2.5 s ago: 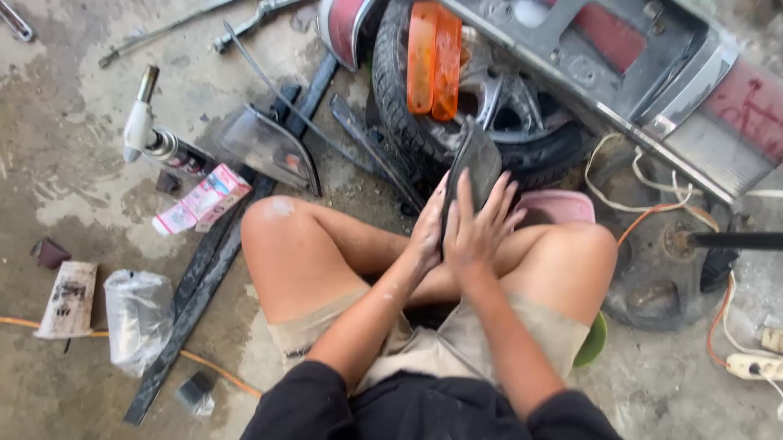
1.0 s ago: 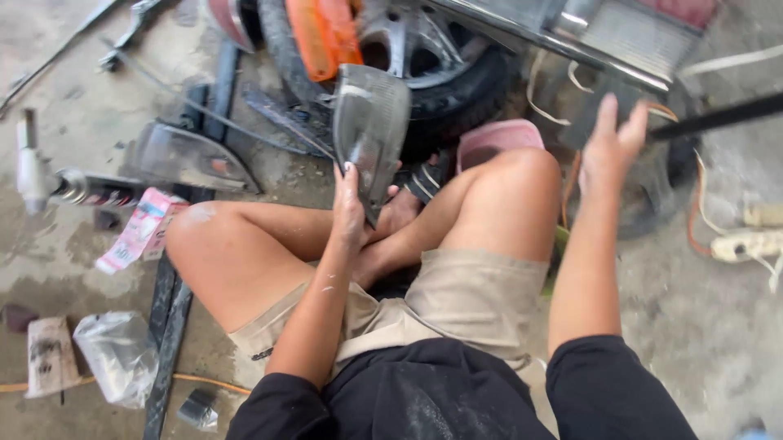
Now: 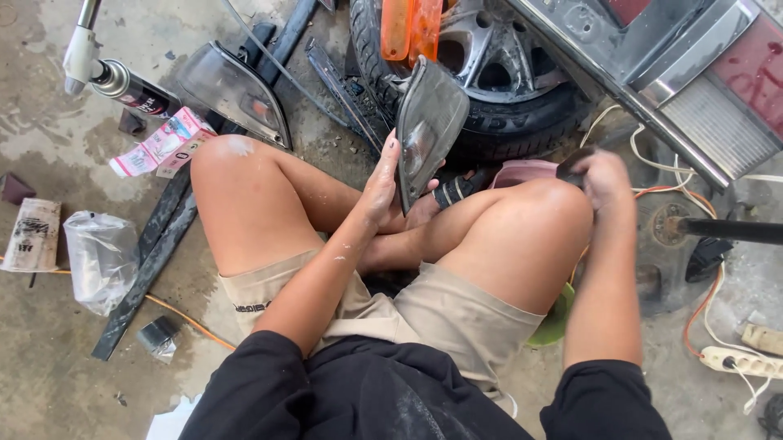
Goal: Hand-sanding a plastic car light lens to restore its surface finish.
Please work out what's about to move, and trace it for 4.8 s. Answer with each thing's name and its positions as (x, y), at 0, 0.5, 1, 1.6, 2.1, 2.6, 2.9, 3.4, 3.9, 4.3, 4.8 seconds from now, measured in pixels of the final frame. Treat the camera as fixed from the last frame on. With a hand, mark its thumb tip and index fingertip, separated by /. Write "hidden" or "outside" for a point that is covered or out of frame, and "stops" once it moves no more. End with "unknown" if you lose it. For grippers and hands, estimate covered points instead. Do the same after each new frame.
dark grey sandpaper piece: (575, 165) (428, 139) (400, 137) (408, 122) (408, 136) (407, 146) (407, 152) (406, 162) (406, 139) (406, 163) (413, 124)
left hand: (397, 137)/(401, 120) (389, 140)/(402, 121) (380, 136)/(394, 122) (386, 138)/(399, 124) (380, 147)/(391, 133) (390, 146)/(400, 131) (392, 144)/(401, 128) (382, 145)/(391, 128) (379, 143)/(391, 127) (382, 147)/(391, 129) (385, 147)/(395, 131)
right hand: (572, 160)/(573, 162) (417, 141)/(419, 126) (388, 147)/(422, 125) (396, 135)/(417, 97) (385, 161)/(394, 124) (403, 141)/(408, 103) (408, 128)/(428, 90) (387, 168)/(439, 136) (386, 146)/(433, 117) (384, 169)/(441, 143) (390, 133)/(455, 107)

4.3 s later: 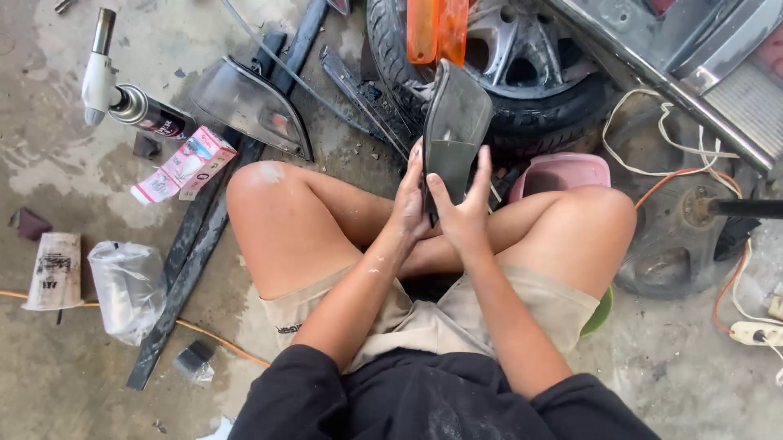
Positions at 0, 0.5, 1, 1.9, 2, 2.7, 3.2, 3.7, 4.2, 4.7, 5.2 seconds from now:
dark grey sandpaper piece: (451, 166) (458, 125) (455, 169) hidden hidden hidden hidden hidden (450, 193) (445, 195) hidden
left hand: (422, 151)/(429, 132) (425, 150)/(432, 134) (425, 153)/(430, 136) (426, 156)/(434, 139) (423, 149)/(431, 133) (417, 143)/(422, 128) (425, 151)/(431, 135) (420, 138)/(437, 131) (412, 145)/(444, 145) (409, 139)/(439, 139) (414, 138)/(447, 140)
right hand: (430, 175)/(487, 143) (434, 136)/(501, 105) (434, 177)/(485, 145) (405, 209)/(445, 141) (403, 201)/(442, 137) (409, 204)/(431, 156) (413, 205)/(441, 157) (405, 206)/(429, 154) (416, 230)/(431, 180) (419, 218)/(438, 178) (433, 174)/(467, 138)

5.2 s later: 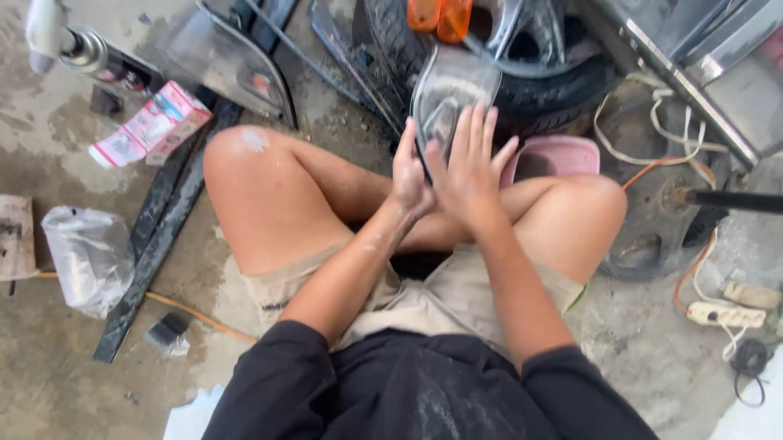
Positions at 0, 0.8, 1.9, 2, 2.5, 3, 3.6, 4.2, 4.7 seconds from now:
smoky clear car corner light lens: (451, 108) (444, 102) (443, 106) (443, 109) (425, 122) (417, 125) (419, 127) (431, 124) (434, 124)
left hand: (412, 108)/(448, 112) (415, 110)/(444, 113) (399, 100)/(413, 128) (408, 92)/(414, 131) (399, 104)/(412, 122) (390, 109)/(404, 128) (384, 109)/(411, 124) (395, 113)/(427, 131) (393, 113)/(425, 131)
right hand: (429, 149)/(468, 111) (420, 138)/(458, 99) (420, 133)/(428, 85) (432, 138)/(434, 90) (427, 144)/(431, 95) (419, 163)/(420, 113) (428, 162)/(444, 118) (413, 204)/(431, 149) (416, 205)/(429, 152)

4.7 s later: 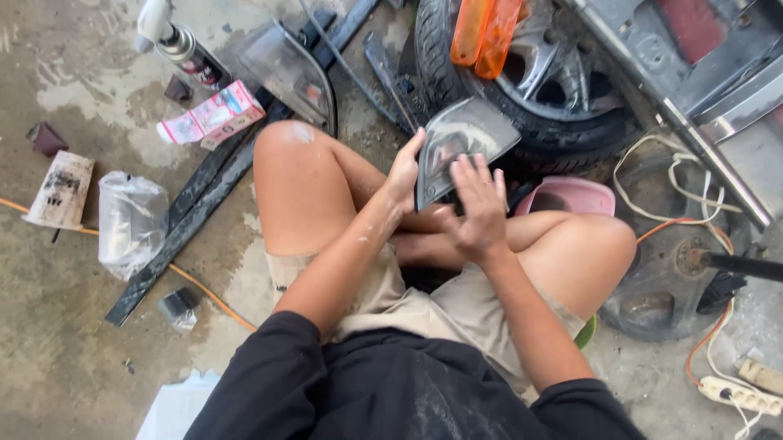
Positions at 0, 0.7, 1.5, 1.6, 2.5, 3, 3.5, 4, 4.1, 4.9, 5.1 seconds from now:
smoky clear car corner light lens: (460, 145) (461, 144) (464, 145) (461, 139) (463, 146) (463, 149) (463, 145) (470, 149) (490, 127) outside outside
left hand: (425, 130)/(451, 150) (424, 134)/(451, 147) (426, 132)/(454, 143) (419, 129)/(450, 139) (427, 128)/(458, 142) (427, 137)/(457, 149) (425, 137)/(454, 145) (444, 149)/(445, 142) (453, 140)/(452, 122) outside outside
right hand: (434, 211)/(452, 165) (458, 201)/(461, 164) (446, 213)/(467, 159) (408, 260)/(415, 198) (450, 204)/(464, 160) (456, 201)/(470, 163) (426, 222)/(448, 170) (459, 218)/(442, 197) (479, 221)/(469, 198) unknown

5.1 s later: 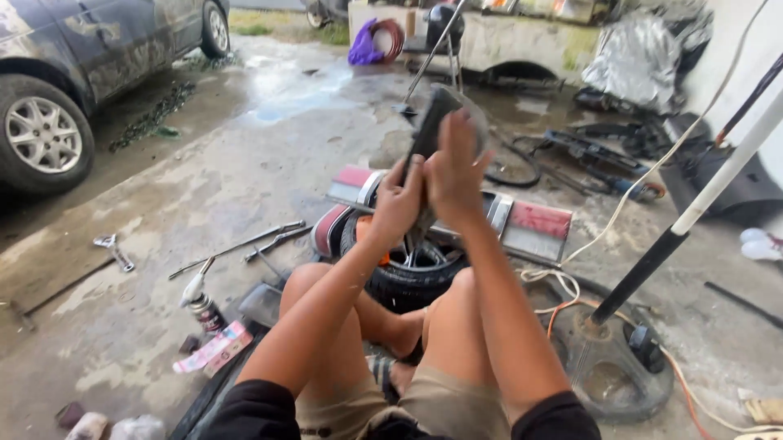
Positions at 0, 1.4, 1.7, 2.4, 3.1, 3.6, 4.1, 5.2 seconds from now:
smoky clear car corner light lens: (436, 141) (372, 92) (388, 110) (428, 128) (444, 131) (422, 134) (417, 162) (422, 170)
dark grey sandpaper piece: hidden hidden (386, 101) (414, 132) hidden hidden hidden hidden
left hand: (423, 156)/(430, 154) (366, 96)/(374, 97) (380, 115)/(381, 123) (406, 136)/(385, 110) (428, 133)/(433, 122) (403, 109)/(411, 99) (411, 130)/(405, 111) (394, 120)/(406, 100)
right hand: (434, 157)/(447, 118) (374, 92)/(369, 64) (386, 115)/(427, 84) (442, 105)/(426, 107) (441, 114)/(432, 123) (410, 116)/(421, 122) (407, 129)/(408, 140) (406, 127)/(408, 147)

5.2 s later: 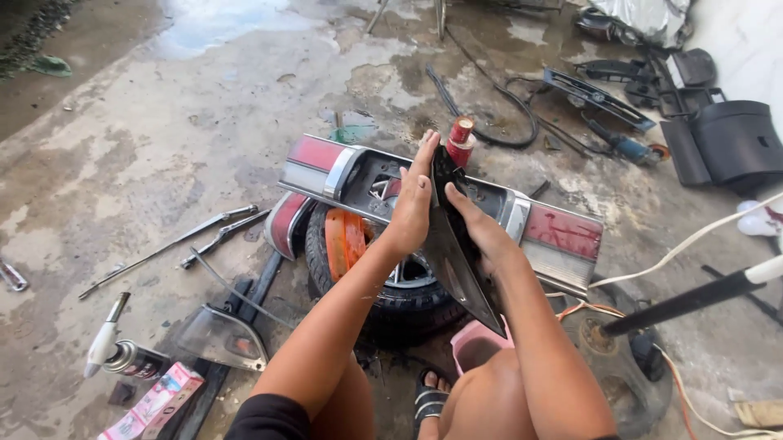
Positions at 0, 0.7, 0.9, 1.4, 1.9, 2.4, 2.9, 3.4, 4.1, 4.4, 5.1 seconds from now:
smoky clear car corner light lens: (453, 238) (450, 239) (451, 224) (450, 227) (449, 236) (476, 211) (446, 200) (456, 220) (464, 240) (464, 232) (467, 247)
left hand: (425, 176)/(437, 132) (411, 172)/(432, 143) (423, 175)/(427, 137) (409, 166)/(424, 141) (406, 170)/(421, 144) (462, 200)/(463, 162) (427, 174)/(442, 151) (435, 188)/(444, 151) (429, 173)/(440, 148) (437, 182)/(453, 153) (433, 167)/(456, 147)
right hand: (437, 180)/(428, 191) (426, 203)/(438, 196) (432, 186)/(441, 183) (423, 205)/(441, 189) (423, 221)/(444, 192) (488, 162)/(457, 170) (428, 195)/(457, 166) (462, 173)/(466, 158) (464, 173)/(461, 170) (459, 170)/(459, 174) (450, 187)/(453, 187)

